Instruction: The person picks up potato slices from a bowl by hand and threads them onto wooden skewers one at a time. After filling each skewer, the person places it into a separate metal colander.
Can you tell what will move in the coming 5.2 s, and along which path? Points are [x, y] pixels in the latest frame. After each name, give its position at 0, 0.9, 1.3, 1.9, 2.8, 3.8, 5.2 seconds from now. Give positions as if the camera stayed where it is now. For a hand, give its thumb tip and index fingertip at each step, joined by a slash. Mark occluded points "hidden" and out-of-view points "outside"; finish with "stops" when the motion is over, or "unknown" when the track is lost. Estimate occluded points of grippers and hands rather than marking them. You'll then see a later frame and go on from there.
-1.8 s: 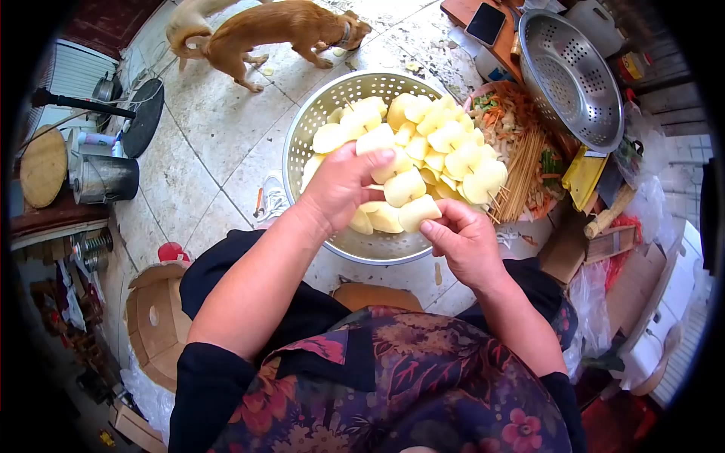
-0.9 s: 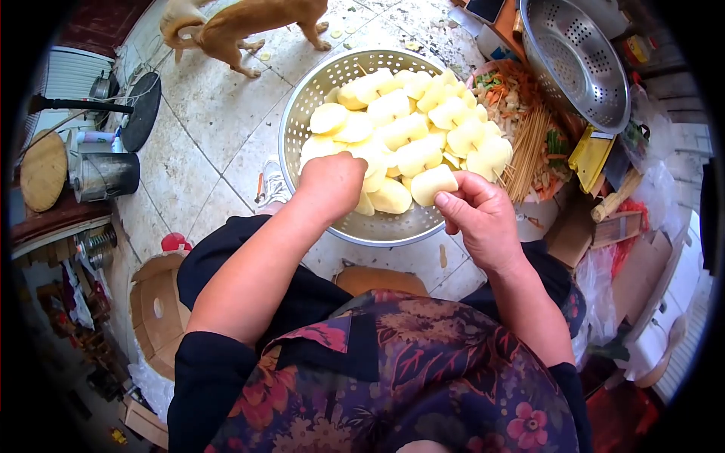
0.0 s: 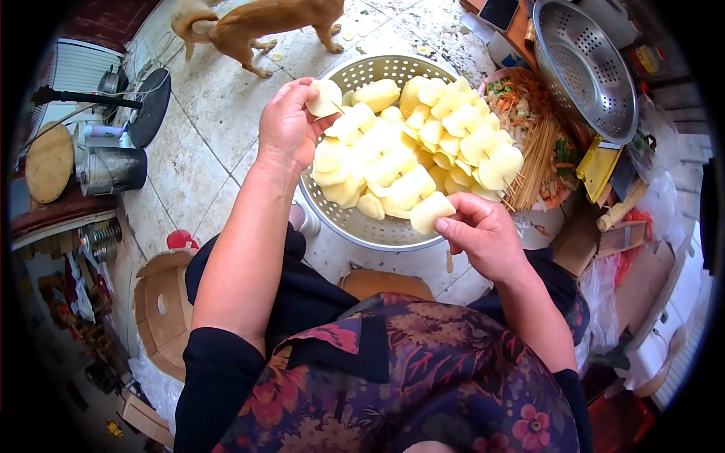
skewer of potato slices: [394, 166] [391, 167] [393, 167] [395, 166] [402, 155] [434, 145] hidden
potato slice: [324, 97] [339, 103] [352, 108] [358, 109] [380, 114] [410, 108] hidden
left hand: [311, 90]/[313, 80] [326, 92]/[332, 87] [340, 98]/[348, 99] [350, 100]/[357, 103] [388, 125]/[390, 116] [441, 156]/[440, 148] [454, 132]/[452, 145]
right hand: [437, 222]/[430, 215] [436, 225]/[434, 215] [432, 228]/[432, 217] [431, 223]/[428, 214] [432, 217]/[426, 207] [465, 200]/[460, 193] [488, 128]/[487, 132]

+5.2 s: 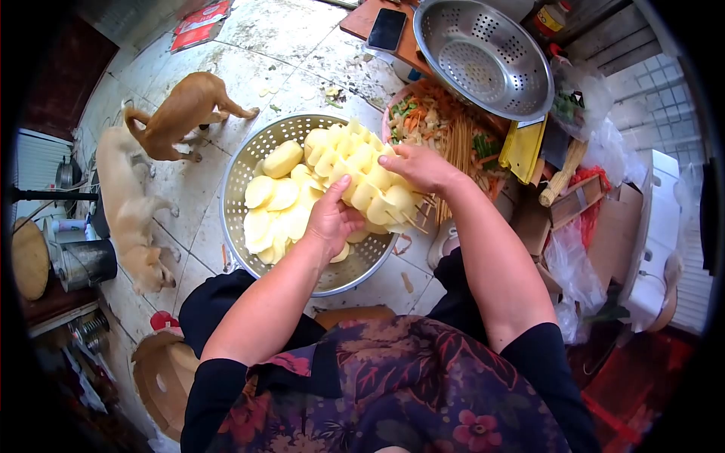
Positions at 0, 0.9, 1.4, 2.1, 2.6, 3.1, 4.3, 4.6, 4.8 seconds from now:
bundle of potato skewers: [362, 172] [338, 183] [326, 175] [378, 137] [491, 25] [467, 62] stops
left hand: [347, 176]/[357, 185] [314, 179]/[339, 166] [303, 184]/[323, 158] [367, 140]/[371, 123] [487, 9]/[472, 15] [469, 50]/[459, 56] [288, 236]/[284, 219] [311, 202]/[304, 189] [314, 190]/[304, 179]
right hand: [381, 161]/[387, 161] [371, 183]/[374, 171] [358, 189]/[364, 177] [396, 183]/[393, 148] [514, 36]/[496, 31] [477, 67]/[475, 73] [366, 252]/[367, 232] [458, 181]/[458, 180] [453, 187]/[453, 189]

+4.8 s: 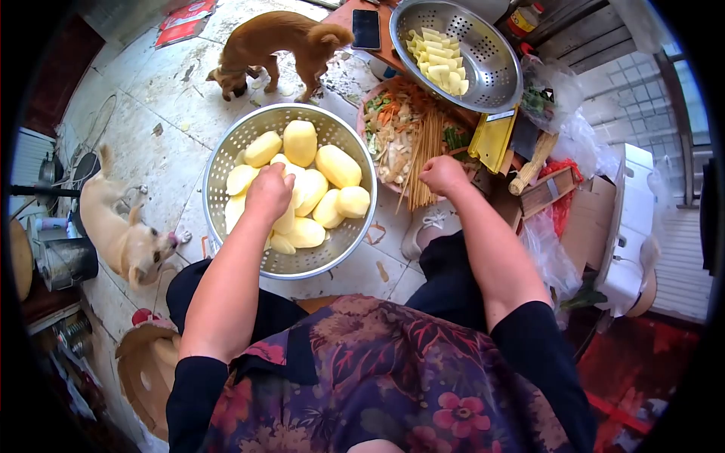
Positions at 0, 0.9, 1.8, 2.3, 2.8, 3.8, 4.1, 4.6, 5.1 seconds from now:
bunch of wooden skewers: hidden [416, 179] [386, 164] [389, 174] [413, 170] [349, 220] [340, 213] [325, 218] [317, 218]
left hand: [292, 177]/[282, 167] [298, 184]/[288, 170] [296, 191]/[287, 175] [296, 190]/[289, 174] [296, 187]/[290, 169] [276, 169]/[286, 174] [312, 204]/[322, 202] [318, 212]/[316, 192] [313, 207]/[323, 206]
right hand: [424, 175]/[423, 177] [411, 153]/[419, 155] [379, 163]/[390, 160] [376, 168]/[383, 167] [398, 173]/[410, 176] [323, 211]/[321, 216] [317, 200]/[311, 207] [302, 190]/[292, 196] [291, 188]/[288, 194]

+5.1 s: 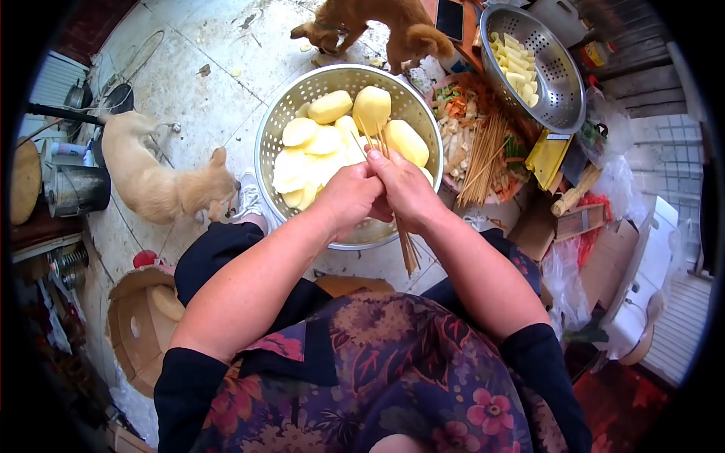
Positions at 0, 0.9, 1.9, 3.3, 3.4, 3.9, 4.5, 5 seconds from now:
bunch of wooden skewers: [390, 190] [345, 123] [344, 112] [417, 102] [410, 110] [393, 124] [391, 142] [386, 136]
left hand: [388, 177]/[396, 179] [330, 104]/[337, 107] [381, 139]/[377, 137] [356, 134]/[344, 133] [353, 138]/[344, 136] [319, 159]/[317, 151] [290, 96]/[289, 88] [286, 91]/[286, 83]
right hand: [374, 151]/[362, 158] [396, 148]/[378, 153] [373, 158]/[368, 169] [433, 148]/[416, 142] [426, 155]/[411, 150] [410, 175]/[396, 168] [394, 193]/[389, 185] [390, 189]/[388, 184]

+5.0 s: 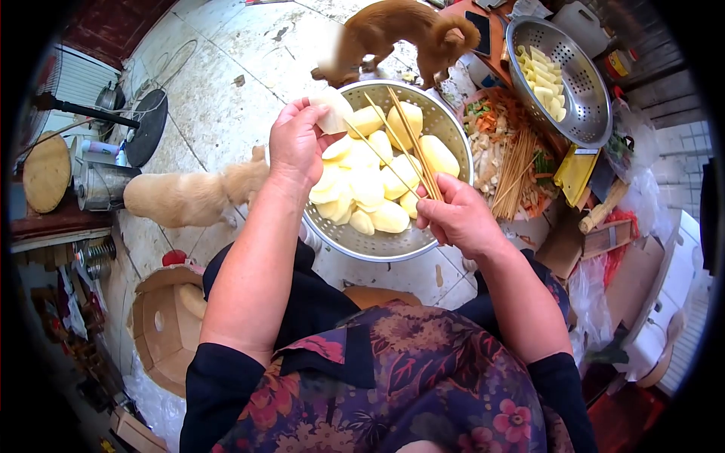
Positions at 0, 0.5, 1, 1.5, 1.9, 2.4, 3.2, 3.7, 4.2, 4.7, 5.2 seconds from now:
bunch of wooden skewers: [417, 152] [418, 149] [418, 146] [416, 146] [432, 152] [435, 149] [428, 149] [430, 148] [425, 156] stops
wooden skewer: [384, 162] [387, 163] [391, 158] [377, 142] [386, 134] [391, 136] [383, 143] [382, 146] [369, 154] stops
potato slice: [332, 111] [349, 122] [369, 130] [367, 129] [413, 175] [419, 173] [408, 175] [411, 176] [413, 193] stops
potato slice: hidden hidden hidden hidden hidden hidden hidden [359, 144] [302, 97] [302, 101] [319, 111]
left hand: [321, 106]/[320, 98] [337, 112]/[338, 107] [355, 118]/[358, 118] [354, 117]/[357, 118] [398, 157]/[404, 161] [364, 189]/[349, 171] [369, 197]/[362, 171] [358, 151]/[354, 132] [296, 99]/[297, 93] [299, 102]/[298, 91] [303, 97]/[307, 94]
right hand: [420, 203]/[418, 198] [420, 201]/[419, 196] [417, 197]/[417, 191] [417, 188]/[415, 189] [422, 186]/[418, 179] [426, 184]/[421, 182] [419, 185]/[416, 184] [421, 187]/[419, 185] [422, 203]/[418, 194] [426, 201]/[422, 200] [429, 202]/[426, 201]

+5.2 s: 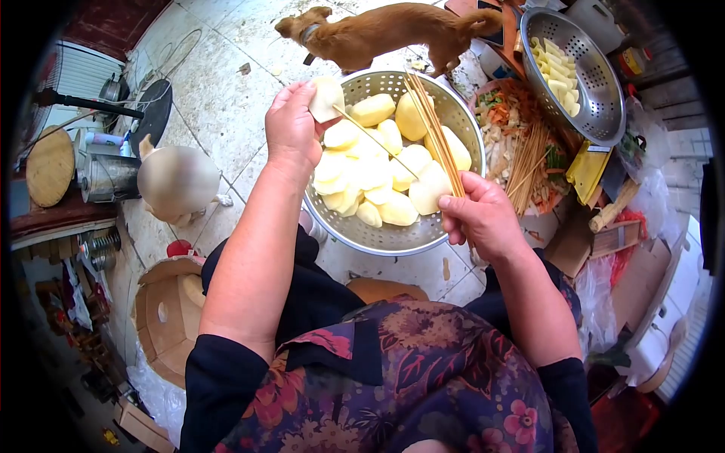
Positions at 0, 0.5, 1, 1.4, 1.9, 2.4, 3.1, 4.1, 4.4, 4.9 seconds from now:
bunch of wooden skewers: [437, 144] [433, 145] [445, 138] [443, 142] [440, 142] [436, 141] [438, 143] [441, 142] [451, 138] [450, 139]
wooden skewer: [383, 147] [393, 147] [400, 128] [391, 133] [387, 138] [379, 142] [383, 142] [397, 140] [404, 132] [401, 139]
potato slice: [429, 189] [427, 188] [434, 172] [429, 175] [429, 186] [428, 188] [431, 188] [433, 181] stops
potato slice: [325, 99] [357, 106] [415, 143] [409, 150] [408, 160] [405, 163] [410, 164] [412, 157] stops
potato slice: hidden hidden hidden hidden [333, 93] [307, 89] [315, 88] [388, 127] [395, 121] [392, 128]
left hand: [309, 84]/[313, 81] [343, 91]/[347, 95] [376, 141]/[373, 128] [373, 164]/[377, 156] [335, 93]/[328, 80] [302, 85]/[299, 75] [305, 82]/[307, 78] [381, 110]/[383, 116] [369, 132]/[361, 131] [368, 173]/[368, 167]
right hand: [441, 196]/[437, 195] [434, 197]/[430, 194] [441, 180]/[438, 178] [439, 185]/[434, 182] [438, 192]/[434, 191] [438, 195]/[433, 195] [440, 195]/[437, 194] [440, 189]/[436, 186] [446, 182]/[442, 180] [448, 186]/[442, 184]

